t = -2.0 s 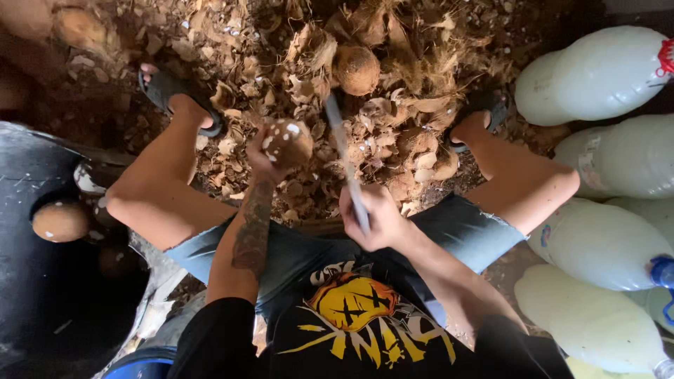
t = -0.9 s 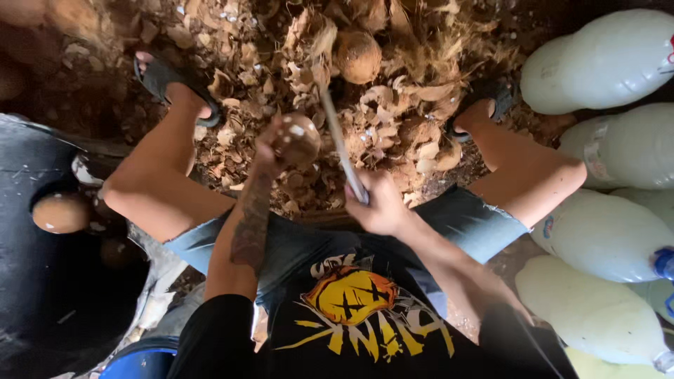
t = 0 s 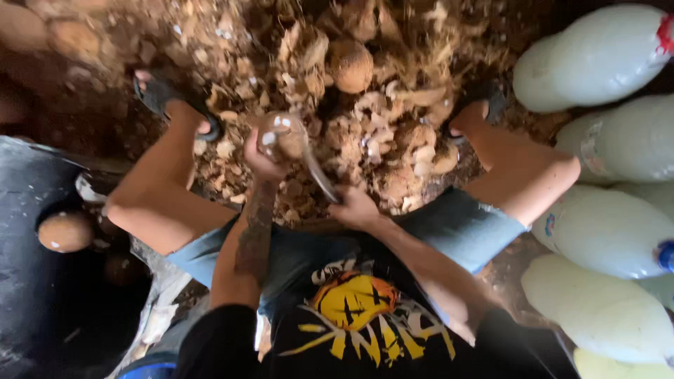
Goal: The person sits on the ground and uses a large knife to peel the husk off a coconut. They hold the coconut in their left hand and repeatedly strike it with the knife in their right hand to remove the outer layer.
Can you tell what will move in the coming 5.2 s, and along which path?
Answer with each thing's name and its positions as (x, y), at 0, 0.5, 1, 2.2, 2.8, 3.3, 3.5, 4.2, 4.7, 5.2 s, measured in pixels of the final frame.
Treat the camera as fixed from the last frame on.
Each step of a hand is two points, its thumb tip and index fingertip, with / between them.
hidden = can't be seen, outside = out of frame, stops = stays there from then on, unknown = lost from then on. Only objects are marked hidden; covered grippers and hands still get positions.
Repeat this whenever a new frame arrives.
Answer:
large curved knife: (315, 166) (379, 237) (305, 166) (342, 161) (366, 206) (400, 245) (333, 168) (317, 160) (413, 237) (397, 176)
left hand: (254, 126)/(272, 120) (265, 130)/(277, 135) (252, 126)/(271, 116) (262, 125)/(280, 120) (264, 123)/(278, 127) (263, 132)/(280, 130) (262, 128)/(277, 126) (260, 128)/(268, 127) (264, 127)/(272, 115) (255, 122)/(270, 117)
right hand: (328, 209)/(337, 210) (337, 213)/(336, 213) (322, 224)/(327, 219) (338, 222)/(341, 225) (322, 226)/(316, 219) (342, 215)/(343, 217) (343, 210)/(351, 205) (329, 214)/(338, 207) (333, 216)/(332, 222) (344, 202)/(359, 155)

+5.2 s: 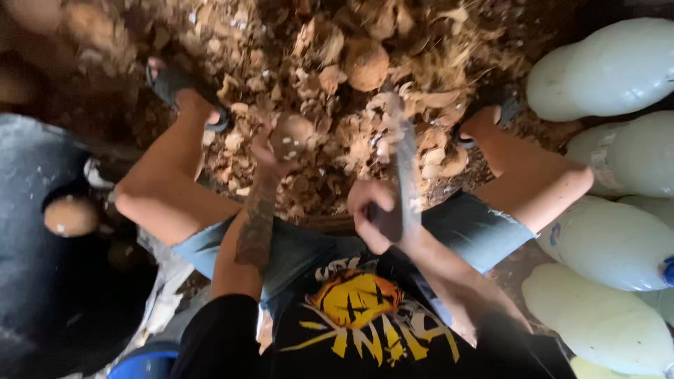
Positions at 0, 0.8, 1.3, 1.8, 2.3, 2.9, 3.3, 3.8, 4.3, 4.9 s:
brown coconut with white patches: (293, 138) (289, 146) (293, 143) (291, 137) (295, 123) (296, 142) (295, 145) (295, 142) (294, 142) (289, 146)
large curved knife: (404, 179) (323, 167) (378, 224) (318, 166) (340, 148) (327, 165) (339, 184) (333, 170) (330, 164) (330, 171)
left hand: (261, 119)/(276, 114) (278, 125)/(283, 125) (275, 122)/(292, 128) (273, 122)/(288, 118) (264, 117)/(296, 109) (273, 120)/(292, 121) (285, 125)/(305, 130) (283, 133)/(289, 123) (278, 127)/(297, 127) (278, 129)/(290, 133)
right hand: (350, 204)/(367, 157) (341, 213)/(340, 195) (348, 216)/(347, 216) (333, 224)/(327, 224) (336, 219)/(336, 218) (344, 213)/(348, 205) (345, 236)/(345, 238) (353, 221)/(359, 222) (353, 221)/(354, 219) (346, 218)/(352, 220)

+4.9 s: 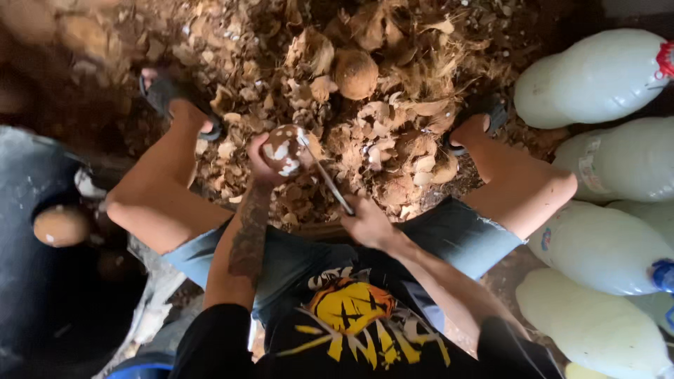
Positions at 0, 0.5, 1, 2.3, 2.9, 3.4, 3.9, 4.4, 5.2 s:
brown coconut with white patches: (286, 151) (291, 155) (286, 150) (280, 132) (282, 137) (299, 149) stops
large curved knife: (326, 177) (335, 174) (329, 173) (388, 215) (344, 158) (399, 187) (350, 158) (337, 169) (307, 193)
left hand: (275, 134)/(288, 138) (273, 132)/(288, 135) (261, 128)/(281, 127) (259, 129)/(273, 121) (256, 124)/(269, 126) (288, 135)/(292, 141) (288, 128)/(304, 121) (278, 121)/(288, 136) (280, 124)/(294, 129)
right hand: (340, 224)/(347, 226) (349, 212)/(355, 208) (337, 223)/(339, 217) (333, 224)/(346, 235) (346, 210)/(345, 213) (348, 216)/(349, 220) (353, 214)/(351, 219) (351, 217)/(352, 207) (341, 221)/(334, 197)

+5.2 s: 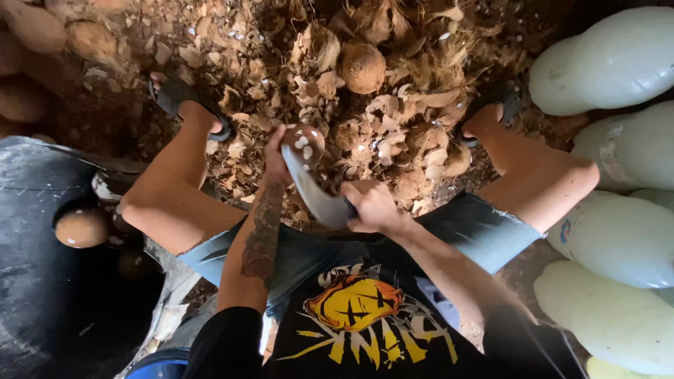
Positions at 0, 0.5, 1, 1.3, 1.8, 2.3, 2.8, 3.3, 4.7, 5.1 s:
large curved knife: (314, 192) (317, 174) (332, 155) (332, 155) (327, 166) (342, 146) (338, 154) (344, 143) (322, 185) (331, 181)
left hand: (283, 123)/(298, 127) (281, 118)/(298, 127) (280, 121)/(298, 127) (273, 124)/(295, 126) (270, 121)/(298, 121) (268, 116)/(293, 116) (291, 121)/(296, 138) (281, 127)/(301, 128) (286, 127)/(301, 132) (290, 131)/(308, 142)
right hand: (349, 218)/(341, 195) (349, 212)/(349, 192) (348, 204)/(351, 197) (347, 207)/(350, 199) (348, 204)/(351, 196) (351, 196)/(354, 186) (362, 204)/(368, 200) (360, 192)/(367, 188) (358, 209)/(357, 198) (363, 206)/(372, 201)

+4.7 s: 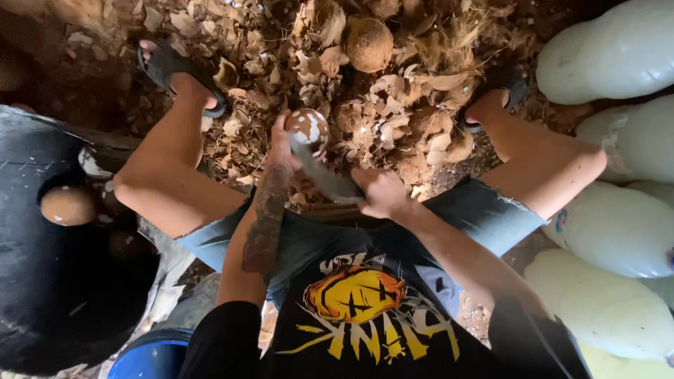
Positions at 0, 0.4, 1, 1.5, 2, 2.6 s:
brown coconut with white patches: (306, 131) (308, 138) (303, 119) (302, 132) (297, 119) (306, 122)
large curved knife: (324, 176) (333, 172) (355, 133) (336, 145) (355, 124) (328, 164)
left hand: (288, 115)/(304, 120) (292, 119)/(310, 131) (275, 99)/(307, 106) (288, 111)/(306, 115) (268, 98)/(290, 91) (290, 99)/(302, 110)
right hand: (360, 201)/(360, 190) (365, 199)/(374, 194) (366, 186)/(369, 177) (349, 188)/(355, 181) (365, 180)/(367, 171) (365, 196)/(363, 184)

